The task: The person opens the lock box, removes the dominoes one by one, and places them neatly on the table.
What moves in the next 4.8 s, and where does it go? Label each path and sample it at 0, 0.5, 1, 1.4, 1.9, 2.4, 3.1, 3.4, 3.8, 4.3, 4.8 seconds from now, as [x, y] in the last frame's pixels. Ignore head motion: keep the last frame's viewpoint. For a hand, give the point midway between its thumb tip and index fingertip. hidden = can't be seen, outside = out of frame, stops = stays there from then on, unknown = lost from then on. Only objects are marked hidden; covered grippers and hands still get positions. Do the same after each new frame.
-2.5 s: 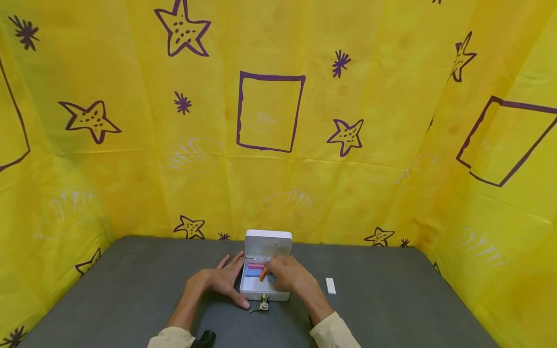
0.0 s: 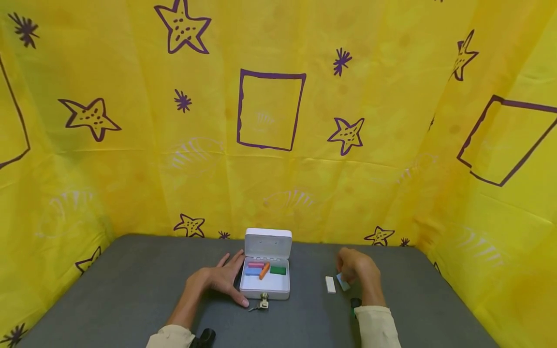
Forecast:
right hand: [342, 279] [339, 284] [336, 284] [335, 281] [332, 275] [309, 266] [275, 272] [274, 277] stops

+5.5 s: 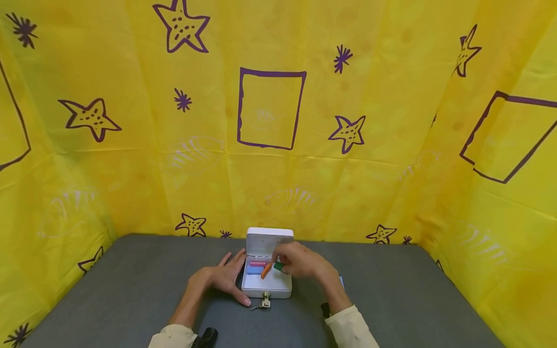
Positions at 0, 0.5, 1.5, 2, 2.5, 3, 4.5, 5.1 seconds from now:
green domino: [279, 267] [306, 256] [349, 277] [350, 282] stops
right hand: [275, 268] [301, 256] [352, 276] [352, 283] [349, 285] [347, 278] [264, 273] [259, 275]

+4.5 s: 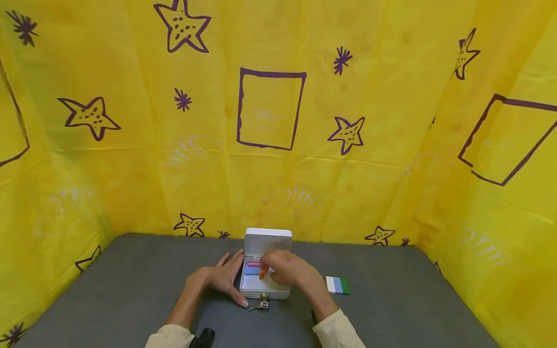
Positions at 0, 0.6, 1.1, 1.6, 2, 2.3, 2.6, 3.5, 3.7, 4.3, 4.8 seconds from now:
orange domino: [264, 273] [261, 274] [261, 275] [261, 270] [265, 267] [273, 261] [284, 253] [328, 258] [339, 267] [354, 285] [353, 287]
right hand: [263, 274] [257, 276] [257, 277] [258, 275] [258, 269] [266, 266] [280, 257] [322, 259] [334, 266] [354, 283] [353, 288]

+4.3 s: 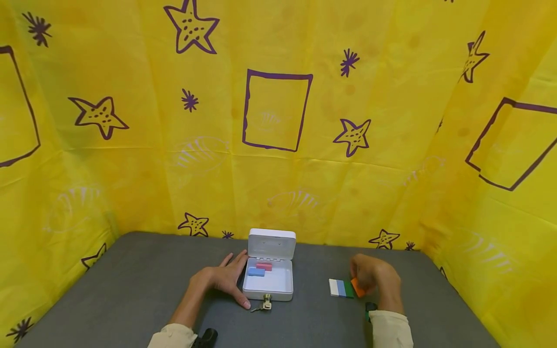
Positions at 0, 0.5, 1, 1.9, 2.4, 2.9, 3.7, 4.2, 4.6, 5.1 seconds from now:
light blue domino: [256, 273] [256, 273] [256, 273] [256, 273] [256, 273] [251, 272] [259, 277] [261, 275] [265, 272] [276, 262]
right hand: [358, 286] [357, 291] [356, 289] [334, 270] [279, 270] [254, 284] [256, 281] [257, 282] [262, 276] [273, 263]

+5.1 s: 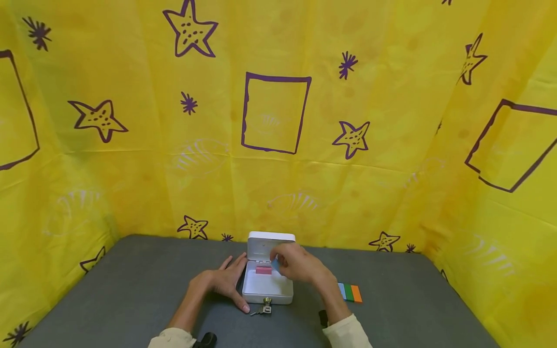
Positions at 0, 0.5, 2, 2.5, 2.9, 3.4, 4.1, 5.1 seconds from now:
light blue domino: [276, 265] [305, 258] [366, 293] stops
right hand: [273, 266] [303, 257] [365, 293] [364, 294] [363, 295] [362, 292] [343, 274] [266, 276]

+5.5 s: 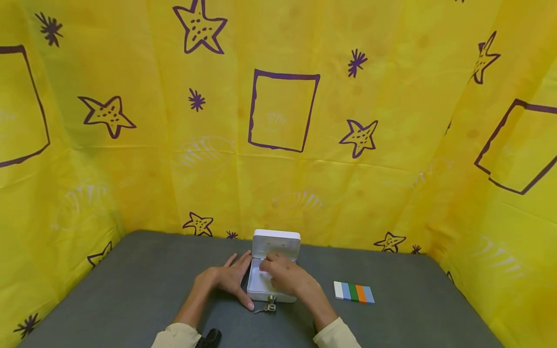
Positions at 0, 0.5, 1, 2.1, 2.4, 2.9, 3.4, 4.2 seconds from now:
pink domino: [268, 270] [268, 273] [269, 274] [271, 275] [271, 275] [277, 270] [300, 259] [343, 260]
right hand: [262, 278] [265, 278] [267, 278] [266, 275] [266, 276] [271, 271] [295, 261] [339, 260]

